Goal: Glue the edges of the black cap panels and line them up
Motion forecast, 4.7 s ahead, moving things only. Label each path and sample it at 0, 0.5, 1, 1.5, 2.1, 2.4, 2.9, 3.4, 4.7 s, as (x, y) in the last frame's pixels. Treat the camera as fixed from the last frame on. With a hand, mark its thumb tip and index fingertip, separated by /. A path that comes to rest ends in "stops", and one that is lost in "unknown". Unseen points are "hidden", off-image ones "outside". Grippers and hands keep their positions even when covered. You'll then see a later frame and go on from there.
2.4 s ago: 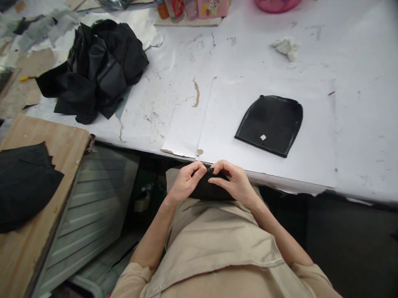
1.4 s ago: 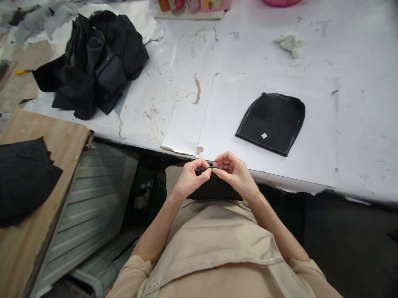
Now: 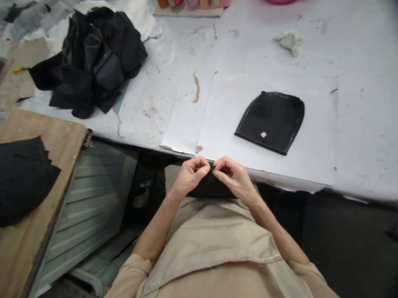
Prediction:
plain black cap panel: (211, 185) (211, 185) (209, 183) (205, 182) (198, 178) (195, 178) (199, 174) (211, 173) (208, 178)
left hand: (209, 166)/(205, 173) (212, 171)/(208, 173) (210, 178)/(205, 176) (209, 169)/(197, 175) (184, 162)/(178, 173) (179, 161)/(173, 172) (171, 156)/(168, 170) (179, 160)/(178, 173) (206, 179)/(198, 167)
right hand: (213, 171)/(217, 174) (213, 169)/(217, 172) (214, 167)/(218, 171) (206, 171)/(211, 172) (218, 177)/(218, 174) (213, 180)/(225, 180) (224, 163)/(225, 163) (239, 150)/(241, 164) (204, 173)/(204, 168)

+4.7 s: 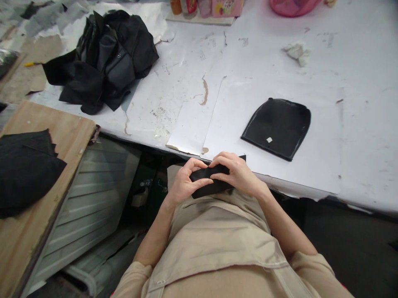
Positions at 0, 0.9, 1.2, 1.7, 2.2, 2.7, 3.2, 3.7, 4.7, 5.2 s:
plain black cap panel: (215, 180) (218, 185) (219, 186) (218, 187) (215, 186) (218, 184) (217, 187) (213, 177) (217, 174) (194, 159)
left hand: (213, 181)/(205, 169) (211, 176)/(207, 177) (211, 175)/(208, 176) (213, 177)/(213, 171) (212, 176)/(210, 177) (211, 178)/(197, 182) (204, 175)/(192, 186) (191, 165)/(185, 178) (203, 163)/(196, 172) (171, 165)/(179, 161)
right hand: (211, 174)/(211, 169) (217, 175)/(217, 174) (217, 174)/(218, 171) (217, 173)/(219, 175) (219, 173)/(222, 173) (228, 157)/(237, 170) (234, 144)/(234, 157) (238, 147)/(242, 162) (244, 134)/(250, 153) (240, 133)/(235, 140)

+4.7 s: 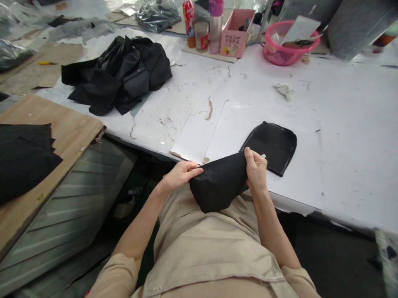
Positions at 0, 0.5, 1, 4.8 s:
plain black cap panel: (220, 181) (200, 167) outside outside
black cap panel with white sticker: (272, 147) (272, 147) (262, 147) hidden
left hand: (207, 170)/(198, 179) (177, 169)/(182, 167) (10, 170)/(26, 165) unknown
right hand: (245, 148)/(248, 165) (241, 147)/(235, 153) (240, 161)/(242, 152) unknown

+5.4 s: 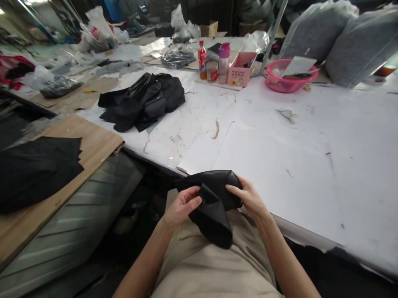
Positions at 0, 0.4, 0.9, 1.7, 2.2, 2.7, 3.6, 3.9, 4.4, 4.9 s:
black cap panel with white sticker: (213, 195) (217, 203) (205, 200) (203, 199) (203, 200) (202, 201) (217, 206) (215, 208) (213, 208) (212, 209)
left hand: (200, 200)/(208, 195) (183, 185)/(179, 179) (180, 184)/(183, 185) (176, 186)/(178, 194) (175, 187)/(175, 198) (172, 189)/(173, 201) (220, 197)/(216, 194) (211, 205)/(205, 199) (209, 203)/(206, 202) (210, 204)/(205, 205)
right hand: (226, 186)/(224, 180) (226, 190)/(223, 184) (242, 188)/(232, 176) (230, 185)/(235, 190) (230, 186)/(235, 191) (228, 186)/(233, 192) (224, 193)/(229, 197) (229, 192)/(233, 195) (230, 191)/(234, 195) (221, 199)/(223, 201)

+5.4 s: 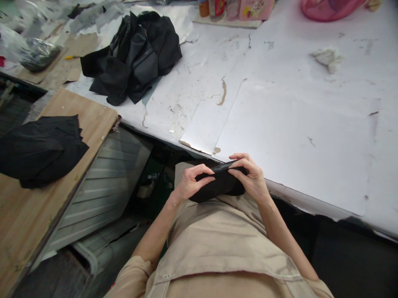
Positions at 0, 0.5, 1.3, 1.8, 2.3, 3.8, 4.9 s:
left hand: (213, 178)/(212, 177) (209, 175)/(205, 173) (213, 183)/(203, 183) (212, 183)/(202, 182) (209, 183)/(214, 175) (199, 181)/(194, 182) (183, 168)/(180, 165)
right hand: (229, 170)/(230, 171) (231, 167)/(235, 171) (235, 168)/(243, 172) (229, 176)/(235, 176) (230, 172)/(237, 177) (235, 169)/(244, 173) (232, 169)/(241, 174)

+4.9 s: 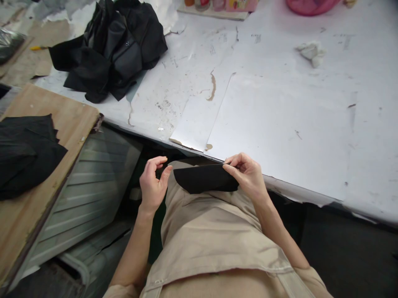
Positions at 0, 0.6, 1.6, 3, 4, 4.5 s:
black cap panel with white sticker: (206, 179) (212, 185) (213, 179) (220, 189) stops
left hand: (174, 167)/(171, 163) (201, 179)/(188, 185) (210, 162)/(207, 176) (222, 173)/(218, 178) stops
right hand: (224, 164)/(233, 169) (226, 174)/(236, 180) (217, 174)/(219, 177) (225, 173)/(228, 166) (221, 185)/(225, 178) (223, 176)/(223, 178)

